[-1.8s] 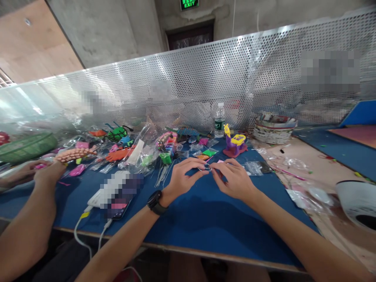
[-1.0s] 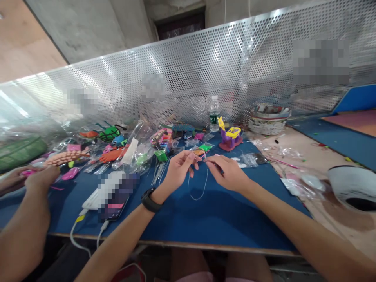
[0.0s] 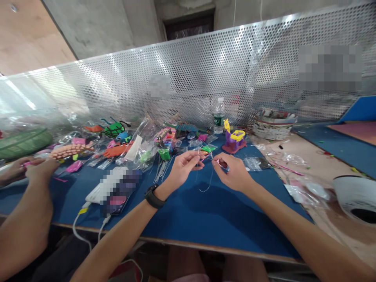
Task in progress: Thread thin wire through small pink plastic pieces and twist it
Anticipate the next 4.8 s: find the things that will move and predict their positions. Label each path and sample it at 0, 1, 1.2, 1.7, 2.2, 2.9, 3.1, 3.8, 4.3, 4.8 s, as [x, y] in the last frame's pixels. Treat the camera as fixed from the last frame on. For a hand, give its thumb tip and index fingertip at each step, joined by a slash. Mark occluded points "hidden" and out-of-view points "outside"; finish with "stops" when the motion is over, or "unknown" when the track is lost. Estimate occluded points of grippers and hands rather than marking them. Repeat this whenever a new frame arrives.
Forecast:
thin silver wire with small pink piece: [212, 164] [210, 161] [211, 164] [210, 166] [208, 166] [210, 171] [210, 171] [210, 167] [207, 167] [207, 171]
left hand: [201, 157]/[203, 156] [204, 162]/[209, 158] [207, 170]/[210, 167] [205, 166]/[207, 169] [204, 165]/[197, 170] [208, 163]/[206, 161] [209, 164]/[207, 162] [208, 165]/[208, 162] [207, 166]/[207, 156] [205, 170]/[208, 172]
right hand: [213, 162]/[213, 164] [215, 161]/[214, 164] [216, 162]/[213, 164] [215, 161]/[211, 160] [211, 165]/[209, 164] [211, 164]/[210, 166] [212, 165]/[210, 168] [211, 166]/[210, 169] [212, 168]/[210, 171] [209, 169]/[210, 169]

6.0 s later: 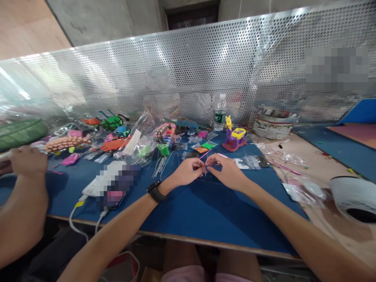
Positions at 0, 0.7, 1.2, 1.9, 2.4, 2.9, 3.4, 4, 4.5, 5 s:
right hand: [210, 167]/[206, 165] [209, 165]/[207, 165] [211, 167]/[209, 164] [208, 167]/[204, 171] [210, 167]/[204, 170] [209, 165]/[208, 168] [209, 162]/[208, 169] [211, 165]/[208, 169] [210, 164]/[210, 171] [208, 166]/[209, 173]

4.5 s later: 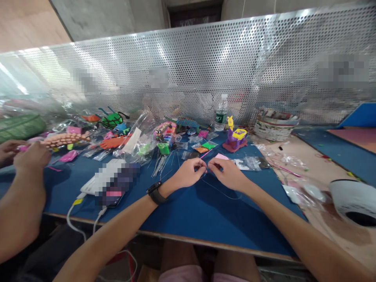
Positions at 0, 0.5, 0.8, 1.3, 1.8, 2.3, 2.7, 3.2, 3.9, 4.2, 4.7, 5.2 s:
thin silver wire with small pink piece: [207, 171] [206, 172] [206, 172] [205, 169] [205, 164] [205, 159] [205, 158] [205, 160] [207, 164] [210, 166] [208, 163] [208, 163]
left hand: [205, 168]/[207, 170] [205, 173]/[205, 174] [204, 176]/[205, 176] [206, 170]/[206, 170] [203, 161]/[205, 162] [203, 158]/[204, 160] [203, 157]/[204, 158] [204, 159]/[205, 161] [208, 163]/[208, 164] [209, 167]/[212, 168] [207, 162]/[209, 163] [207, 161]/[208, 161]
right hand: [210, 165]/[210, 172] [209, 167]/[209, 173] [209, 168]/[208, 174] [208, 169]/[206, 172] [204, 162]/[204, 171] [204, 160]/[204, 160] [208, 159]/[203, 159] [206, 163]/[206, 166] [211, 168]/[205, 165] [211, 157]/[211, 160] [211, 159]/[209, 163] [211, 162]/[207, 162]

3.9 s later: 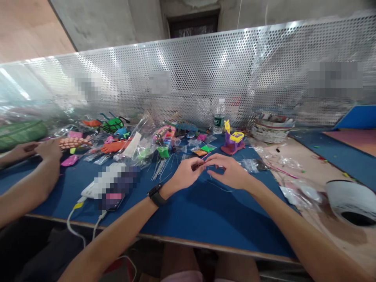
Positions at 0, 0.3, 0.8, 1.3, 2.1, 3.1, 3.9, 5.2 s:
right hand: [209, 170]/[203, 168] [210, 159]/[209, 162] [209, 162]/[207, 165] [209, 164]/[205, 164] [207, 161]/[207, 168] [209, 169]/[210, 174] [210, 167]/[206, 170] [206, 168]/[208, 171]

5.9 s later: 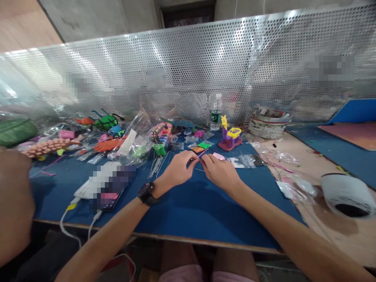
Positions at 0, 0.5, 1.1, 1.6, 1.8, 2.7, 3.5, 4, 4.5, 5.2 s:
left hand: [197, 160]/[198, 162] [201, 163]/[203, 164] [200, 162]/[201, 165] [199, 160]/[200, 160] [199, 160]/[201, 162] [198, 159]/[199, 160] [198, 158]/[199, 160] [198, 157]/[200, 161] [200, 160]/[202, 163] [199, 158]/[194, 155]
right hand: [203, 161]/[204, 163] [203, 163]/[201, 166] [205, 162]/[202, 165] [206, 158]/[206, 165] [202, 164]/[203, 167] [201, 170]/[201, 169] [197, 171]/[200, 171] [195, 170]/[198, 168] [196, 171]/[199, 170] [201, 163]/[202, 167]

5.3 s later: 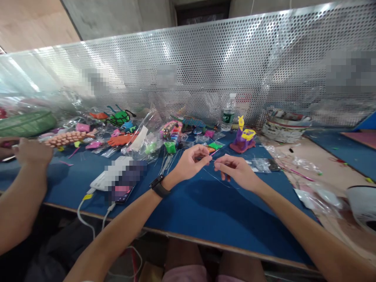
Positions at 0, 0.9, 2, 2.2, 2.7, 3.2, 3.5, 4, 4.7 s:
thin silver wire with small pink piece: [213, 163] [218, 160] [222, 154] [222, 154] [221, 155] [221, 155] stops
left hand: [212, 157]/[208, 156] [215, 160]/[212, 152] [214, 157]/[211, 152] [214, 157]/[211, 153] [214, 157]/[209, 156] [214, 156]/[211, 155] [214, 156]/[212, 157] [212, 158]/[213, 158] [212, 159]/[213, 162]
right hand: [215, 165]/[214, 167] [220, 158]/[220, 161] [224, 154]/[220, 157] [223, 155]/[220, 158] [223, 156]/[220, 157] [222, 157]/[216, 157] [223, 157]/[214, 162] [223, 159]/[219, 157] [225, 157]/[217, 152]

